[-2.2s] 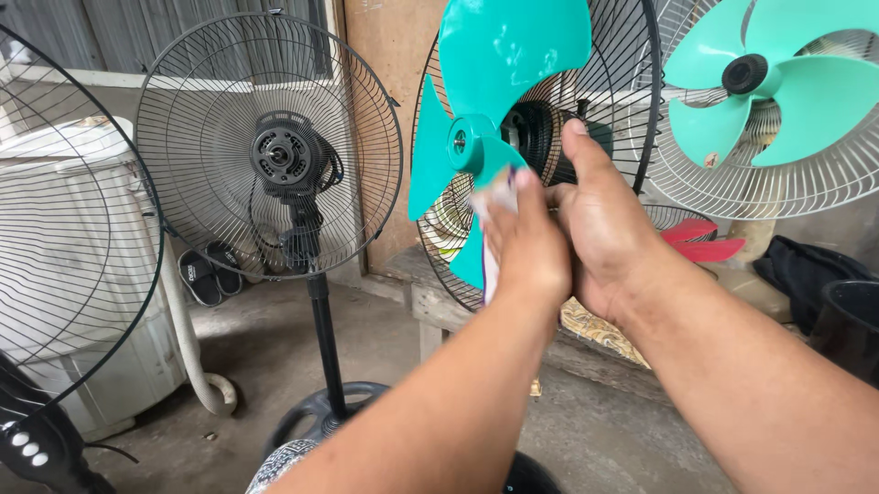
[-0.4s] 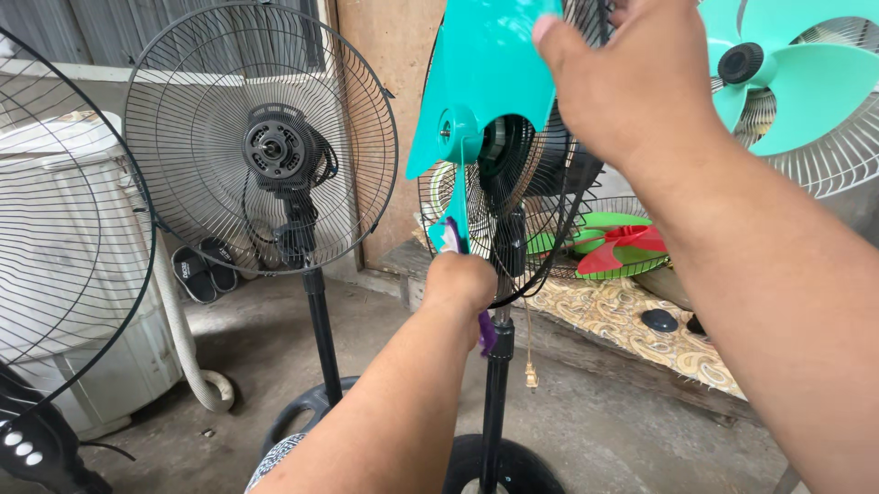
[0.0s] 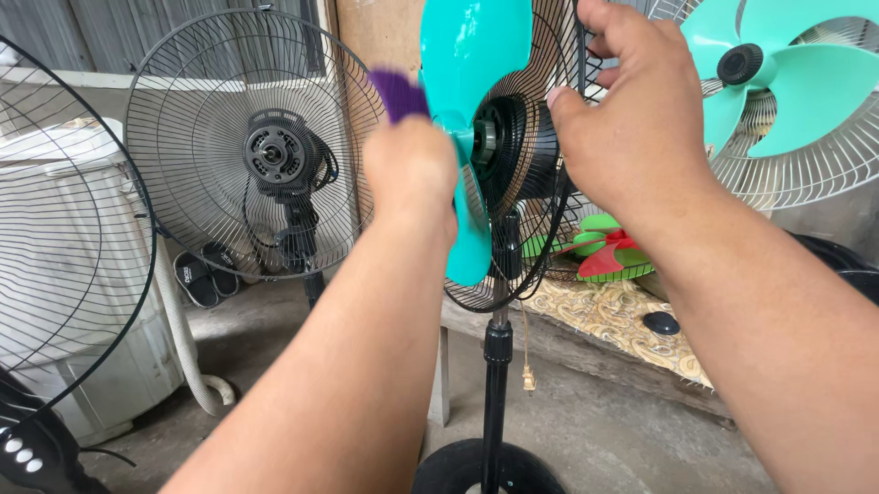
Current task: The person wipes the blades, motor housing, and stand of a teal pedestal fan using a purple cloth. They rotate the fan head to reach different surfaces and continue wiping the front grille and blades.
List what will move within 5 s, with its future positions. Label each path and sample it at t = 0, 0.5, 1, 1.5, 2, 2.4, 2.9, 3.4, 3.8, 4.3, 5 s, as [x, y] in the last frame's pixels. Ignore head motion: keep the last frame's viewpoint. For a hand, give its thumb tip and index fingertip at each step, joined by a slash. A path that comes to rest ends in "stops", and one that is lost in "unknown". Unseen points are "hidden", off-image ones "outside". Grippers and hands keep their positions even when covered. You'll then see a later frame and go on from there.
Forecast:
purple and white cloth: [400, 96] [464, 152] [472, 116] [487, 105] [415, 277] [360, 172] [413, 236] [498, 295] [639, 188] [638, 165] [636, 136]
black pedestal fan with teal blades: [500, 140] [506, 134] [505, 132] [501, 138] [503, 153] [498, 151] [514, 144] [514, 152] [526, 141] [527, 133] [527, 133]
left hand: [425, 124]/[438, 114] [502, 173]/[475, 113] [483, 124]/[470, 106] [497, 112]/[489, 97] [356, 240]/[373, 240] [364, 163]/[368, 152] [423, 272]/[437, 249] [524, 316]/[535, 283] [640, 236]/[643, 206] [649, 23]/[661, 11] [645, 35]/[655, 31]
right hand: [554, 93]/[582, 2] [563, 91]/[607, 8] [516, 80]/[547, 38] [527, 96]/[543, 75] [568, 174]/[559, 161] [587, 169]/[577, 160] [578, 168]/[563, 163] [595, 164]/[577, 162] [754, 93]/[716, 110] [713, 46]/[642, 66] [676, 56]/[620, 60]

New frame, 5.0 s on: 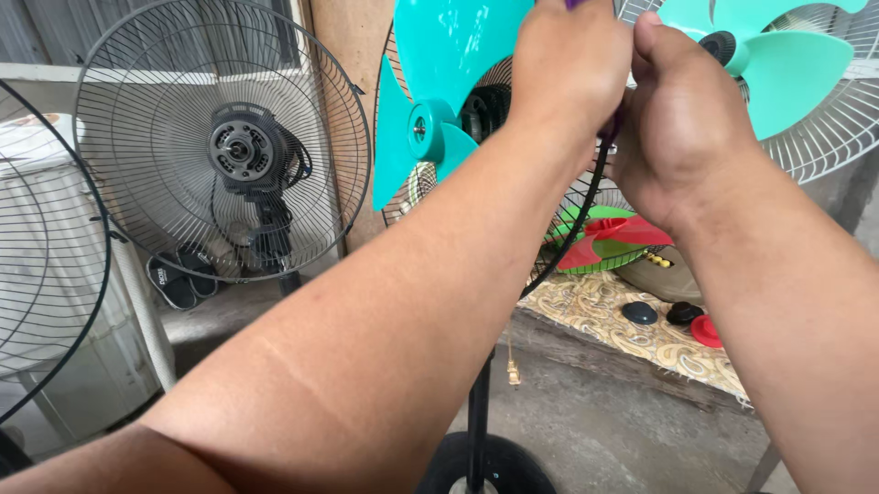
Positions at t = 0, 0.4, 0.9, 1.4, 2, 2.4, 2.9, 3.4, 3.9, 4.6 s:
purple and white cloth: [604, 123] [575, 234] [551, 223] [550, 62] [477, 290] [552, 157] [559, 216] [567, 214] [578, 221] [446, 297]
black pedestal fan with teal blades: [486, 121] [482, 138] [477, 130] [468, 129] [466, 127] [465, 136] [475, 133] [486, 138] [481, 146] [455, 147]
left hand: [611, 8]/[623, 5] [564, 293]/[576, 250] [564, 252]/[566, 246] [581, 87]/[602, 86] [491, 318]/[496, 303] [548, 201]/[564, 204] [557, 261]/[571, 245] [566, 252]/[566, 258] [572, 267]/[575, 248] [450, 337]/[448, 316]
right hand: [645, 31]/[585, 37] [630, 35]/[591, 66] [582, 54]/[570, 64] [607, 50]/[559, 82] [591, 56]/[562, 75] [592, 52]/[552, 78] [621, 49]/[579, 76] [629, 43]/[583, 70] [632, 33]/[579, 55] [573, 40]/[535, 64]

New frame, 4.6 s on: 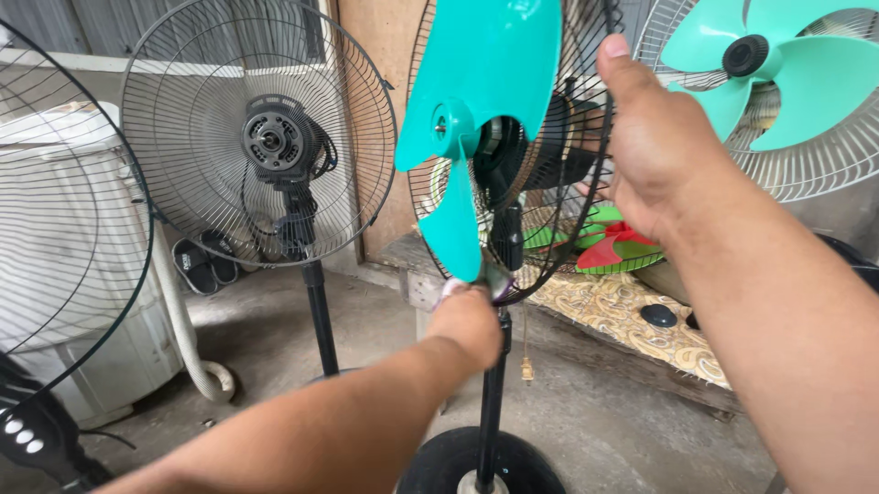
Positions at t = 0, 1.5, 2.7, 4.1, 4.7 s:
purple and white cloth: [478, 285] [563, 262] [695, 19] [637, 96] [626, 66]
black pedestal fan with teal blades: [497, 140] [517, 133] [526, 118] [526, 135] [524, 125]
left hand: [481, 322]/[479, 304] [541, 309]/[562, 260] [647, 10]/[637, 35] [628, 157]/[639, 129] [631, 118]/[648, 119]
right hand: [614, 42]/[576, 64] [656, 79]/[616, 75] [640, 83]/[601, 91] [665, 74]/[613, 88] [657, 67]/[609, 83]

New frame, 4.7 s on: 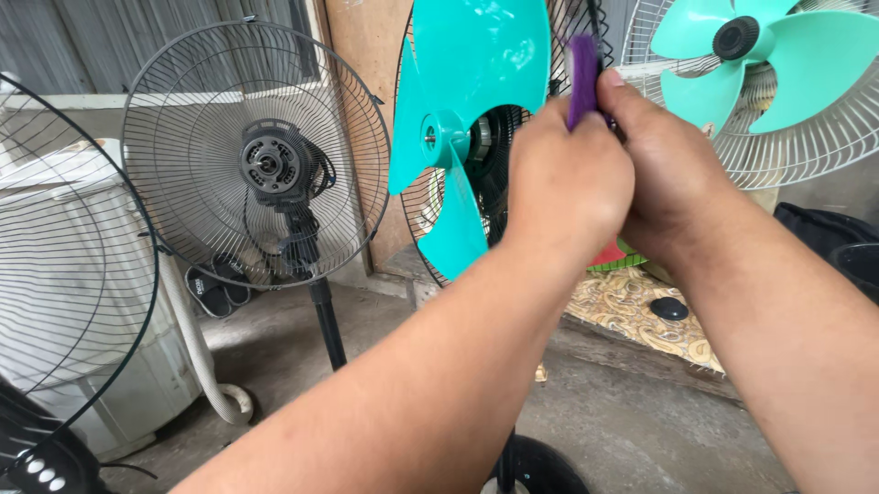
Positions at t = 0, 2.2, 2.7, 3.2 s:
purple and white cloth: [581, 80] [332, 49] [451, 233] [433, 53]
left hand: [590, 129]/[608, 128] [372, 82]/[373, 81] [464, 250]/[459, 223] [434, 99]/[434, 84]
right hand: [613, 77]/[571, 94] [555, 107]/[561, 69] [565, 108]/[580, 72] [563, 104]/[567, 71]

